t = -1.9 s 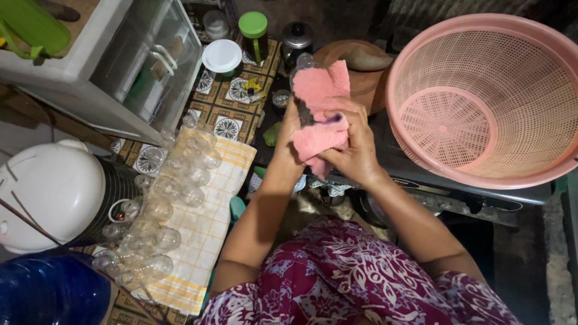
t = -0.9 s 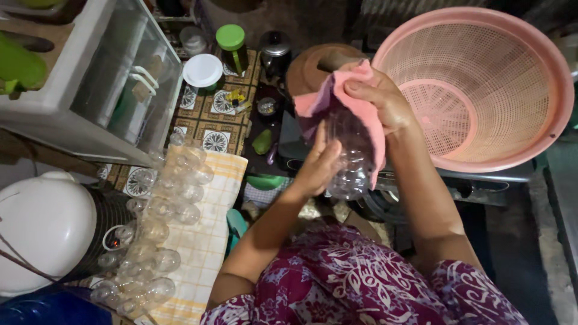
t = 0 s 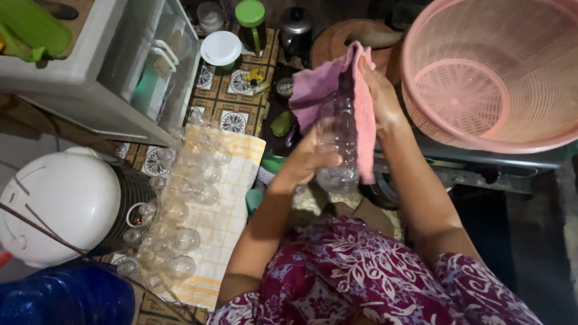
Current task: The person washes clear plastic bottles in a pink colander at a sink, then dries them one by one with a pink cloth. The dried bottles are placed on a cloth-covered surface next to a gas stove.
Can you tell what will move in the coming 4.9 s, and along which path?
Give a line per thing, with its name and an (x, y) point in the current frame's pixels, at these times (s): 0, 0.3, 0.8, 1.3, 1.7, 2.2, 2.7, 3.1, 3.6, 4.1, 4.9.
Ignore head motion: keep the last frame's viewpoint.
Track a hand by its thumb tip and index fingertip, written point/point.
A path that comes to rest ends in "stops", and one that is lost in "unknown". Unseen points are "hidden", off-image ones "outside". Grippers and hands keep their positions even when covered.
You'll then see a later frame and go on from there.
pink and purple cloth: (348, 95) (350, 93) (324, 108) (333, 103) (336, 95) (371, 73) (389, 70) (393, 83) (392, 105) (478, 56) (557, 116)
clear plastic bottle: (340, 135) (334, 108) (312, 106) (312, 109) (311, 93) (358, 105) (368, 95) (375, 71) (382, 53) (433, 104) (512, 110)
left hand: (335, 158)/(337, 117) (340, 131)/(322, 100) (293, 104)/(324, 98) (304, 99)/(321, 92) (310, 94)/(317, 88) (350, 105)/(334, 83) (374, 122)/(353, 80) (373, 90)/(367, 69) (368, 60)/(370, 50) (425, 96)/(423, 65) (511, 120)/(498, 80)
right hand: (365, 60)/(348, 52) (356, 56)/(339, 53) (331, 154)/(321, 120) (351, 138)/(339, 120) (350, 125)/(337, 104) (369, 82)/(362, 28) (402, 20)/(385, 16) (402, 62)/(401, 43) (397, 123)/(404, 108) (466, 75)/(474, 41) outside/(557, 85)

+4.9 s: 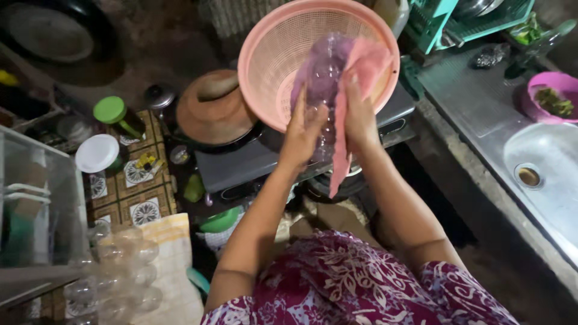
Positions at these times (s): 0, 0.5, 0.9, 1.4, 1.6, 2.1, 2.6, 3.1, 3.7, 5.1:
pink and purple cloth: (352, 90) (351, 78) (348, 92) (326, 93) (310, 98) (323, 68) (301, 86) (300, 96) (318, 51) (331, 49)
clear plastic bottle: (325, 99) (330, 65) (323, 69) (301, 71) (289, 70) (314, 104) (292, 74) (291, 71) (293, 75) (314, 110)
left hand: (326, 109)/(306, 82) (323, 65)/(324, 61) (315, 66)/(341, 66) (289, 68)/(312, 67) (300, 104)/(277, 81) (309, 103)/(301, 81) (288, 83)/(278, 66) (269, 63)/(296, 68) (306, 93)/(274, 52) (312, 100)/(323, 83)
right hand: (353, 76)/(342, 69) (338, 116)/(349, 89) (338, 117)/(343, 86) (319, 115)/(315, 79) (303, 109)/(306, 56) (317, 34)/(305, 42) (295, 74)/(308, 39) (305, 136)/(298, 122) (327, 49)/(317, 19) (339, 46)/(334, 35)

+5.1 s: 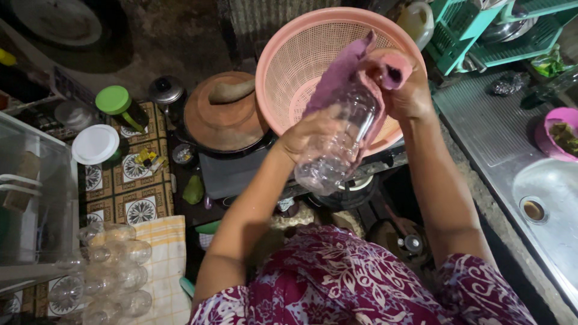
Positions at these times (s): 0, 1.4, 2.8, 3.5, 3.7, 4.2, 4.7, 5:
pink and purple cloth: (366, 77) (379, 63) (353, 76) (327, 130) (332, 126) (323, 130) stops
clear plastic bottle: (339, 137) (339, 101) (335, 112) (319, 82) (323, 86) (320, 87) (315, 94) (293, 104)
left hand: (340, 129)/(349, 108) (337, 139)/(320, 87) (340, 116)/(328, 86) (310, 73)/(330, 72) (312, 76)/(335, 79) (297, 62)/(317, 65) (316, 127)/(310, 113) (328, 155)/(319, 139)
right hand: (374, 74)/(371, 63) (384, 49)/(391, 25) (386, 28)/(362, 29) (328, 121)/(332, 90) (341, 110)/(339, 91) (345, 115)/(342, 60) (320, 98)/(312, 54) (300, 111)/(287, 77)

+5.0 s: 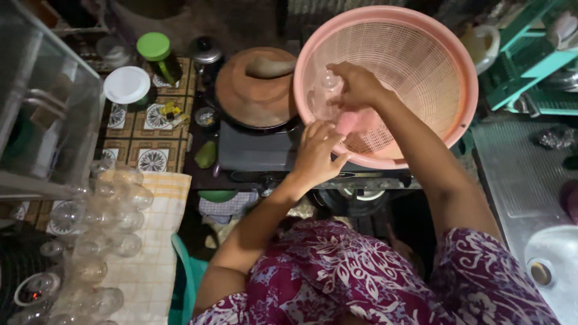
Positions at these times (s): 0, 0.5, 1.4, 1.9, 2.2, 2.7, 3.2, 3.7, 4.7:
pink and purple cloth: (357, 122) (357, 122) (357, 122) (357, 122) (357, 122) (357, 122) (357, 135) (325, 99) (198, 177)
clear plastic bottle: (327, 95) (318, 95) (321, 100) (319, 109) (320, 111) (319, 114) (317, 123) stops
left hand: (348, 155)/(343, 137) (345, 158)/(341, 142) (345, 158)/(342, 140) (342, 159)/(338, 141) (339, 160)/(334, 140) (339, 161)/(335, 141) (317, 165)/(314, 148) (278, 154)/(273, 140) (115, 185)/(113, 187)
right hand: (332, 104)/(328, 66) (332, 110)/(321, 67) (337, 114)/(325, 73) (338, 118)/(326, 83) (335, 121)/(327, 88) (343, 126)/(326, 86) (343, 124)/(327, 89) (324, 88)/(318, 63) (226, 143)/(222, 135)

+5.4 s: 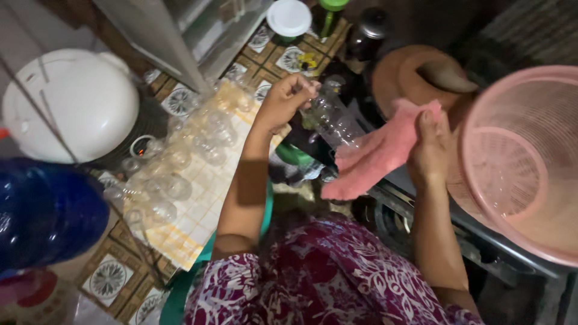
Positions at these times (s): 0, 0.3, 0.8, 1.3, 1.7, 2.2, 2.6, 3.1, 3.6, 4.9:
pink and purple cloth: (384, 152) (457, 147) (516, 183) (558, 178) outside (512, 194) (552, 180) outside (527, 209) (466, 195)
clear plastic bottle: (332, 119) (374, 128) (418, 167) (493, 177) (499, 184) (483, 160) (481, 172) (467, 185) hidden (488, 164)
left hand: (312, 89)/(309, 91) (349, 70)/(355, 74) (387, 162)/(404, 163) (427, 184)/(435, 191) (485, 177)/(495, 145) (468, 141)/(477, 135) (462, 164)/(471, 149) (467, 214)/(475, 162) (469, 226)/(494, 178) (493, 204)/(501, 153)
right hand: (427, 115)/(420, 107) (520, 132)/(504, 113) (543, 211)/(534, 175) (472, 185)/(576, 176) (484, 201)/(552, 175) (451, 203)/(452, 187) (482, 191)/(484, 180) outside (469, 230)/(499, 205) (432, 203)/(464, 179)

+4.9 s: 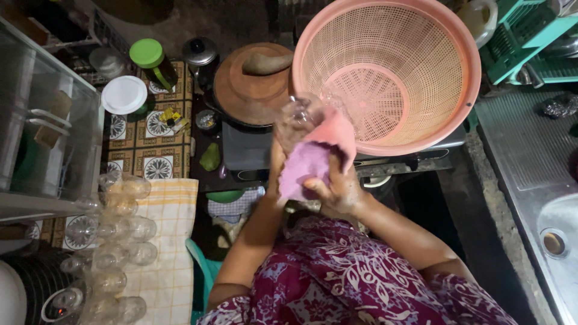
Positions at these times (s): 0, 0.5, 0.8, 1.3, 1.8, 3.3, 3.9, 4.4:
pink and purple cloth: (318, 155) (326, 126) (319, 115) (343, 99) (319, 112) (318, 118) (336, 131) (342, 155)
clear plastic bottle: (305, 126) (308, 122) (308, 116) (314, 124) (314, 109) (309, 92) (294, 78) (314, 80)
left hand: (323, 157)/(310, 110) (301, 165)/(299, 106) (305, 135)/(294, 106) (325, 140)/(304, 102) (315, 121)/(309, 102) (302, 95)/(304, 82) (285, 69)/(284, 61) (304, 73)/(300, 51)
right hand: (309, 175)/(323, 137) (328, 145)/(333, 87) (318, 131)/(330, 68) (337, 106)/(332, 81) (315, 121)/(348, 76) (310, 137)/(329, 95) (323, 138)/(340, 122) (363, 117)/(346, 106)

